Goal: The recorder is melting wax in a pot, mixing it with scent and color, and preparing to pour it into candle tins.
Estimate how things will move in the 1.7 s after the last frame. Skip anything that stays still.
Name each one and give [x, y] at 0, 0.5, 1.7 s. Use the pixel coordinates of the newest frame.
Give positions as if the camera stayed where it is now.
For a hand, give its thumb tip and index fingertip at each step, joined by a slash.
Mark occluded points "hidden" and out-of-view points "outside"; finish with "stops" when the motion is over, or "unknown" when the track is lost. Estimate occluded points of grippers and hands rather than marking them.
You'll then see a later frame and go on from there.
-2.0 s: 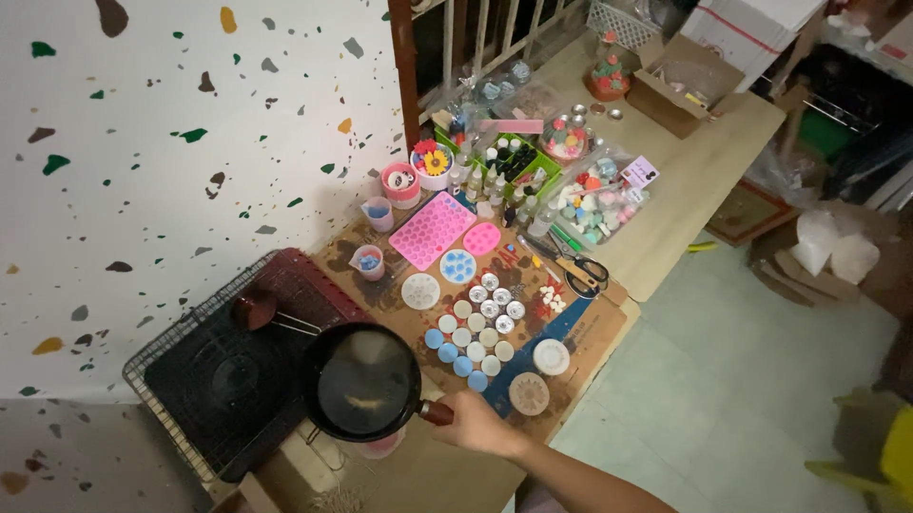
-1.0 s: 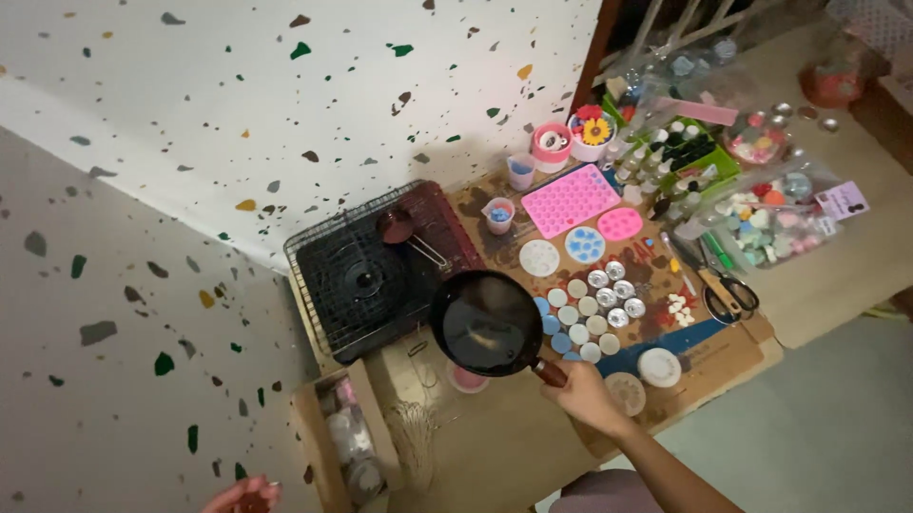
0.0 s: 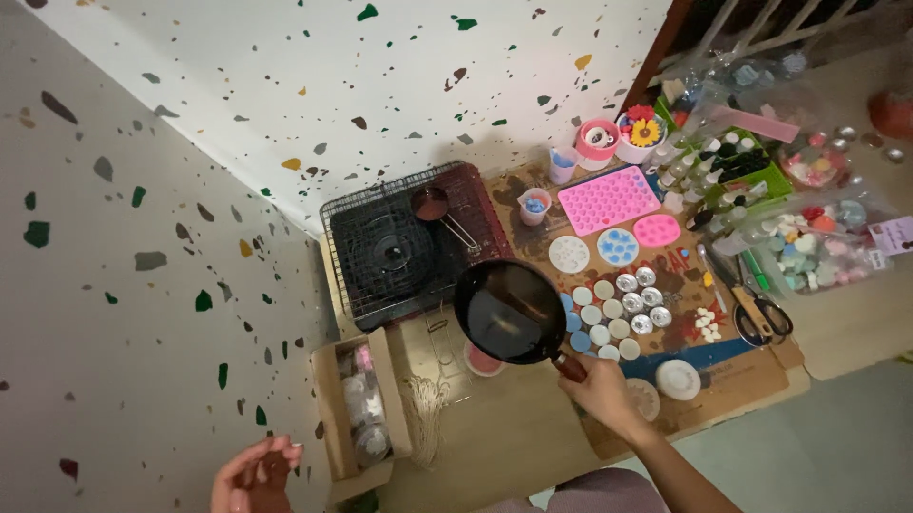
left hand: [236, 486]/[268, 447] [255, 479]/[279, 439] [267, 491]/[284, 459]

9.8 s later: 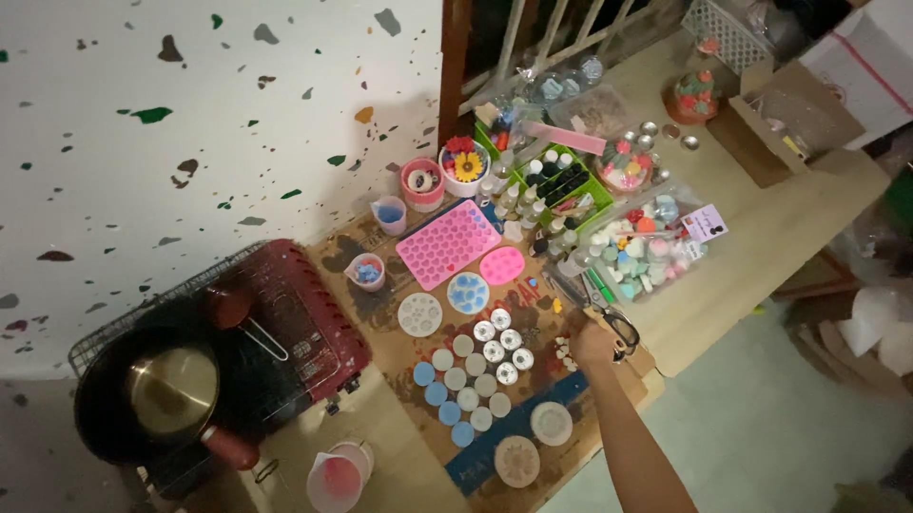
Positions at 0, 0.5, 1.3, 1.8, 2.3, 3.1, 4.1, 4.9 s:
small plastic cup of pink wax: [338, 480] [338, 480] [331, 503] stops
right hand: [567, 325]/[579, 331] [563, 345]/[570, 343] outside/[343, 491] [366, 512]/[350, 493] [349, 512]/[350, 500] [372, 508]/[371, 496] [342, 496]/[343, 492] outside/[351, 491]

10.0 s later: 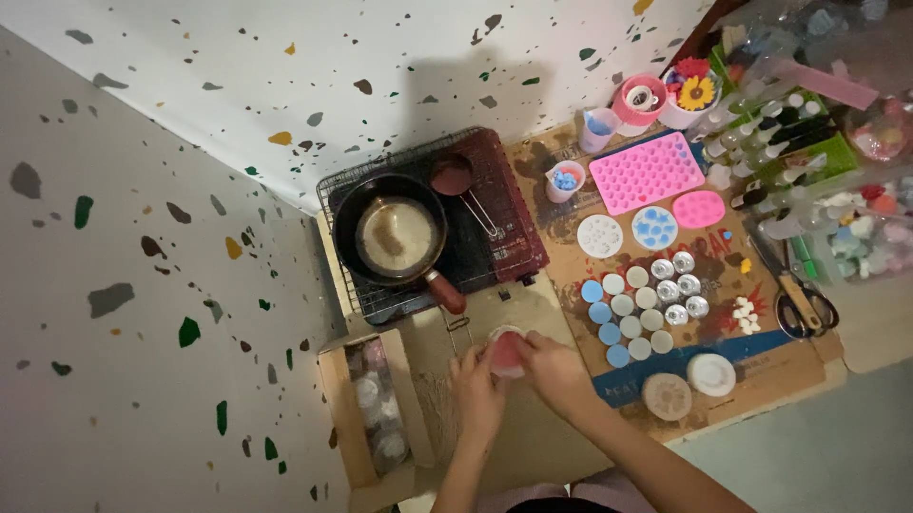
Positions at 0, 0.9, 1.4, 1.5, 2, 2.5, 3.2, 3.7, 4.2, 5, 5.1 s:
small plastic cup of pink wax: [506, 352] [508, 351] [512, 351] [512, 351] [531, 342] [549, 332] [552, 326] [555, 324] [555, 328] [547, 316] [547, 316]
small thin stirring spoon: hidden hidden hidden hidden [542, 354] [549, 342] hidden hidden [568, 318] [551, 308] [551, 308]
left hand: [498, 378]/[496, 341] [499, 379]/[497, 343] [522, 417]/[514, 384] [534, 424]/[530, 404] [537, 384]/[506, 347] [555, 377]/[529, 342] [554, 377]/[528, 333] [559, 375]/[528, 330] [561, 380]/[528, 334] [568, 368]/[601, 367] [580, 326]/[615, 320]
right hand: [529, 367]/[519, 347] [526, 371]/[523, 361] [531, 370]/[527, 357] [526, 364]/[522, 359] [563, 373]/[554, 360] [567, 354]/[559, 342] [548, 365]/[546, 341] [562, 345]/[563, 341] [591, 335]/[587, 319] [615, 366]/[627, 343] [619, 365]/[605, 330]

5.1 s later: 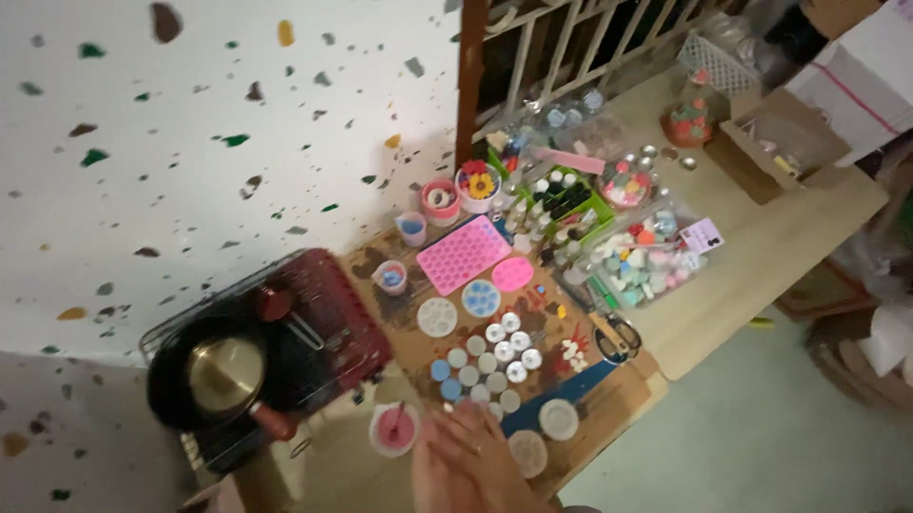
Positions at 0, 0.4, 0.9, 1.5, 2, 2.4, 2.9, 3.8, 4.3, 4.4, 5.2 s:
small clear fragrance bottle with white label: hidden hidden hidden hidden hidden [542, 218] [575, 197] [609, 363] [571, 447] [564, 449] outside
clear bottle cap: hidden hidden hidden hidden hidden hidden [594, 171] [643, 333] [610, 426] [600, 432] hidden
left hand: [430, 428]/[463, 408] [547, 395]/[523, 351] [518, 376]/[507, 373] [525, 377]/[499, 352] [521, 384]/[497, 356] [514, 389]/[489, 366] [515, 394]/[490, 369] [615, 380]/[593, 351] [573, 471]/[559, 429] [568, 467]/[554, 428] outside
right hand: [451, 466]/[433, 434] [567, 359]/[548, 364] [613, 222]/[614, 220] [578, 241]/[589, 233] [578, 240]/[589, 232] [549, 213]/[554, 207] [610, 157]/[600, 154] [632, 355]/[625, 345] [628, 456]/[612, 407] [629, 435]/[618, 425] [519, 338]/[519, 330]

